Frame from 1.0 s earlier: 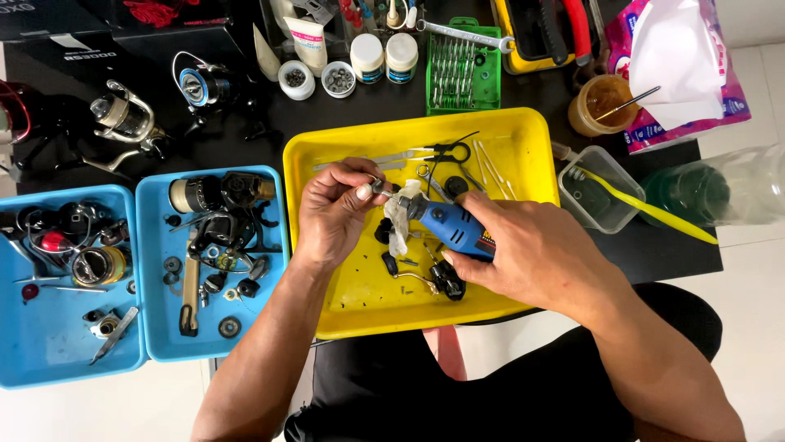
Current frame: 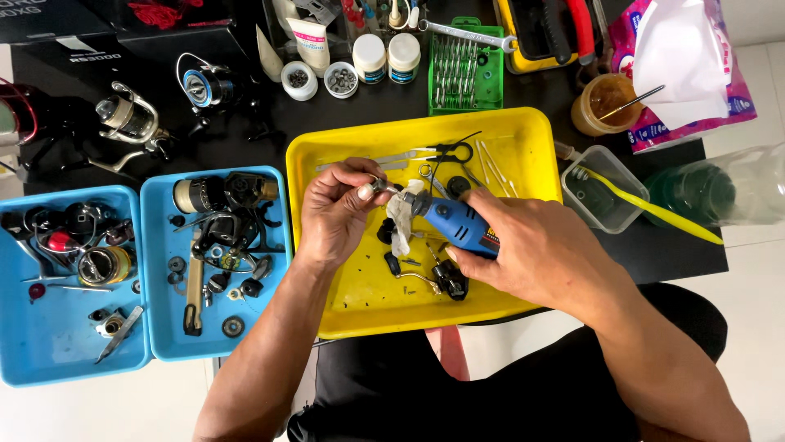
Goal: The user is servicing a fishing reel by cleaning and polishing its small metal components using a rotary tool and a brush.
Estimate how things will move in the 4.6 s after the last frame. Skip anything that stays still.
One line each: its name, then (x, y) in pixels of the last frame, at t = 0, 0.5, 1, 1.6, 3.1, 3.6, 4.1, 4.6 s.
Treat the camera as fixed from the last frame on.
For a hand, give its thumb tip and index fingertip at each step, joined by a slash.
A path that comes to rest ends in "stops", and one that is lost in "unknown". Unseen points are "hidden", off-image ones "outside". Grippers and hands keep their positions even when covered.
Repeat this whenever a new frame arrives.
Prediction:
blue rotary tool: (460, 226) (463, 226) (466, 227) (471, 228) (502, 230) stops
small metal reel part: (379, 184) (379, 187) (382, 186) (388, 191) (418, 198) (418, 200) stops
left hand: (370, 191)/(366, 184) (371, 194)/(369, 184) (374, 195)/(370, 185) (384, 199)/(375, 184) (414, 208)/(409, 183) (414, 209)/(411, 189) (415, 213)/(412, 194) (415, 214)/(408, 195)
right hand: (452, 256)/(473, 214) (455, 258)/(474, 214) (458, 258)/(478, 216) (462, 260)/(485, 221) (497, 261)/(508, 218) (497, 263)/(507, 220) stops

